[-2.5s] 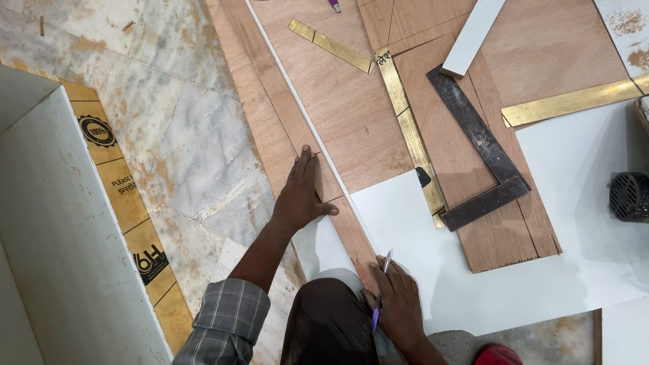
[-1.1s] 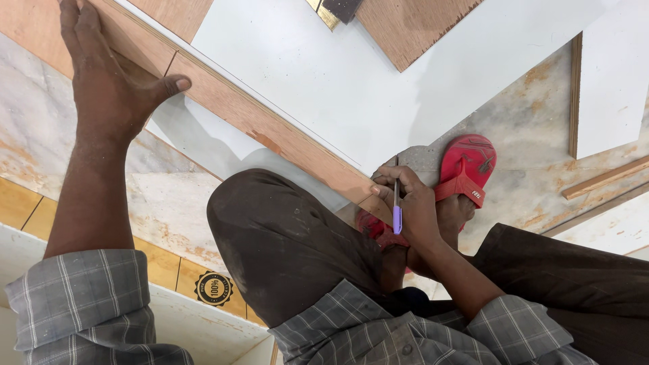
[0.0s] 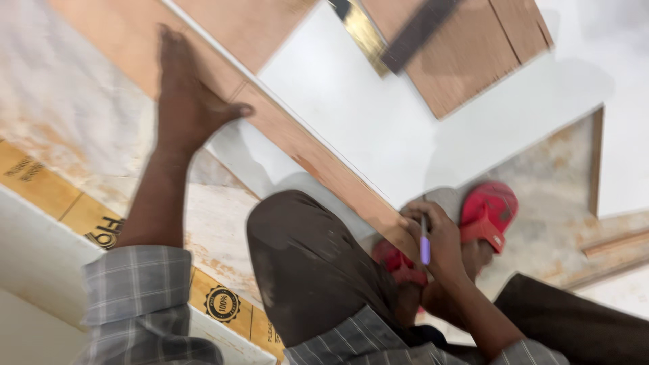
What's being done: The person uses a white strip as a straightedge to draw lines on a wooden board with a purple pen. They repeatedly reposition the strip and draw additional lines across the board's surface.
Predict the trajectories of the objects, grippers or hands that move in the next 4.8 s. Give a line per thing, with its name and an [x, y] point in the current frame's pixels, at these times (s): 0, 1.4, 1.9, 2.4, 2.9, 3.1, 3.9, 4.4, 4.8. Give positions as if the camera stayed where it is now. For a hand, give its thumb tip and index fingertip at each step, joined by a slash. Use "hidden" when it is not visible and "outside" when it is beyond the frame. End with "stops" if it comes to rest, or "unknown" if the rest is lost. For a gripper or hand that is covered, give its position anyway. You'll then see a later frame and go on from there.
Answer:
purple ballpoint pen: [424, 239] hidden hidden hidden [427, 259] [435, 259] [342, 102] [177, 21] [170, 9]
long narrow plywood strip: [188, 43] [168, 58] [164, 60] [185, 65] [185, 67] [201, 69] [197, 73] [204, 84] [217, 74]
left hand: [250, 111]/[174, 32] [155, 1]/outside [151, 3]/outside [158, 7]/outside [160, 2]/outside [225, 59]/[148, 22] [295, 170]/[223, 90] [289, 167]/[226, 88] [275, 127]/[260, 104]

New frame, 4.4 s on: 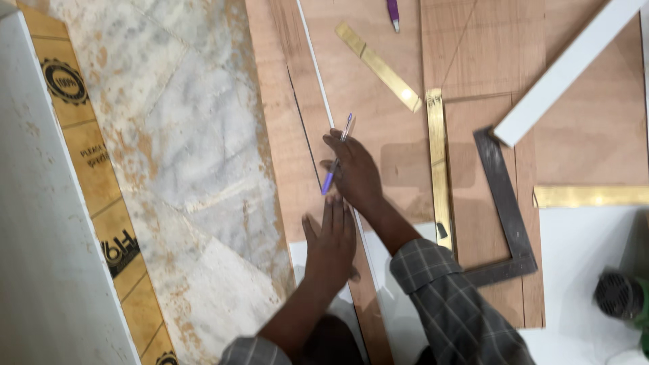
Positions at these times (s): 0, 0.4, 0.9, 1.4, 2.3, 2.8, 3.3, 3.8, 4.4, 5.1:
purple ballpoint pen: [338, 156] [337, 147] [338, 149] [344, 145] [343, 142] [344, 146] [345, 147] [377, 138] [342, 81] [372, 175]
long narrow plywood strip: [331, 198] [339, 194] [339, 177] [337, 149] [340, 145] [342, 145] [343, 169] [340, 151] [334, 155] [339, 152]
left hand: [357, 278]/[344, 208] [356, 243]/[349, 220] [297, 68]/[273, 69] [315, 27]/[283, 17] [311, 29]/[279, 18] [311, 28]/[279, 15] [327, 103]/[306, 39] [323, 130]/[302, 57] [320, 130]/[300, 57] [323, 126]/[300, 50]
right hand: [325, 164]/[327, 141] [318, 159]/[328, 128] [320, 163]/[329, 130] [320, 162]/[332, 124] [318, 163]/[334, 120] [318, 167]/[334, 124] [319, 166]/[334, 125] [354, 145]/[361, 134] [327, 75]/[325, 63] [359, 171]/[354, 155]

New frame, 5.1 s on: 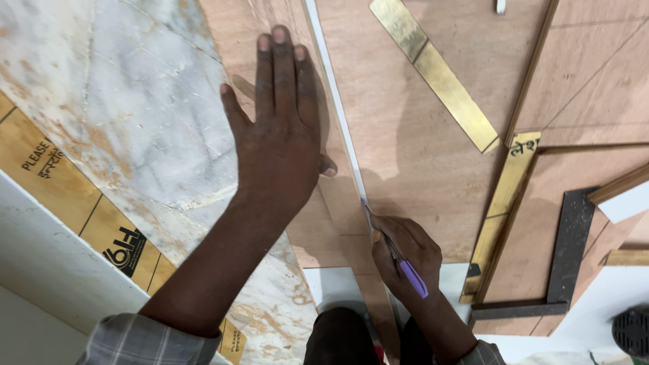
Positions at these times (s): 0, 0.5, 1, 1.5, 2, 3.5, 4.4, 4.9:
purple ballpoint pen: [396, 252] [407, 286] [381, 256] [376, 250] outside [392, 268] [425, 345] [427, 364]
long narrow plywood strip: [354, 234] [360, 236] [354, 210] [348, 204] [328, 201] [326, 186] [334, 178] [338, 192]
right hand: [380, 236]/[376, 215] [393, 269]/[391, 253] [366, 248]/[376, 244] [360, 241]/[369, 241] outside [373, 267]/[375, 250] [412, 339]/[412, 325] [419, 357]/[420, 343]

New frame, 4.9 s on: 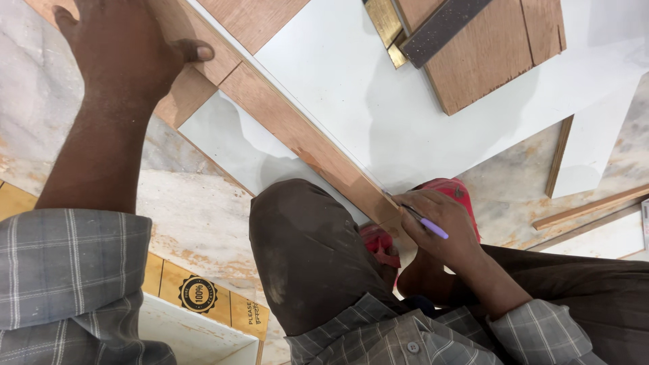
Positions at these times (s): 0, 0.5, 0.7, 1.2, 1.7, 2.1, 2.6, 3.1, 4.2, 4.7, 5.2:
purple ballpoint pen: [416, 215] [390, 174] [413, 198] [437, 218] [415, 191] [410, 199] [389, 177] [485, 165] [363, 110] [335, 122] [343, 124]
long narrow plywood strip: [172, 15] [187, 26] [192, 29] [209, 26] [175, 10] [160, 2] outside outside outside stops
right hand: [401, 212]/[396, 196] [378, 177]/[373, 162] [400, 198]/[393, 184] [420, 216]/[416, 201] [402, 197]/[394, 184] [399, 202]/[387, 189] [379, 180]/[361, 169] [442, 158]/[439, 152] [339, 113]/[334, 97] [314, 120]/[304, 109] [324, 123]/[312, 112]

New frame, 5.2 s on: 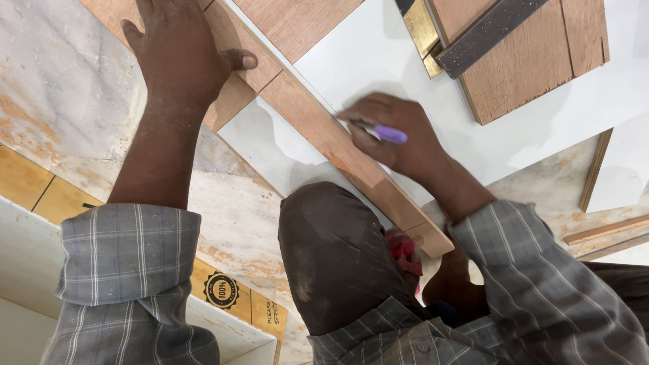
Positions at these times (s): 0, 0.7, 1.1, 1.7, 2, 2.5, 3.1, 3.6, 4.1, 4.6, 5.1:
purple ballpoint pen: [370, 127] [421, 186] [413, 179] [395, 143] [428, 188] [348, 83] [325, 99] [270, 21] [285, 35] outside [345, 161]
long narrow plywood strip: [205, 10] [210, 13] [213, 13] [210, 11] [207, 8] [213, 25] [218, 29] [218, 29] [220, 28] [225, 30] [214, 26]
right hand: [352, 126]/[340, 115] [400, 182]/[392, 168] [393, 175]/[385, 160] [377, 150]/[376, 142] [409, 188]/[407, 180] [315, 86]/[318, 79] [301, 100]/[286, 88] [250, 33]/[244, 27] [268, 50]/[265, 47] outside [325, 166]/[332, 129]

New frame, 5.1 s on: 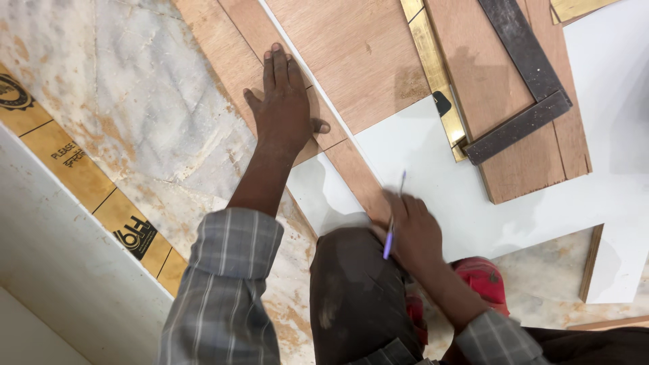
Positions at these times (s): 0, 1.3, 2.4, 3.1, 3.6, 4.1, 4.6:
purple ballpoint pen: [394, 216] [377, 308] [432, 272] [363, 87] [372, 79] [345, 94] [346, 105]
long narrow plywood strip: [299, 93] [194, 117] [191, 129] stops
thin white laminate strip: [306, 73] [306, 73] [329, 119] [313, 70] [313, 70] [310, 58] [303, 45]
left hand: [328, 128]/[289, 56] [254, 219]/[228, 209] [350, 166]/[321, 134] [353, 159]/[342, 135] [353, 155]/[335, 124] [349, 150]/[336, 121] [349, 149]/[333, 116]
right hand: [376, 218]/[388, 189] [363, 292]/[352, 270] [416, 268]/[424, 245] [361, 88]/[344, 67] [358, 72]/[355, 56] [340, 89]/[328, 72] [346, 97]/[329, 81]

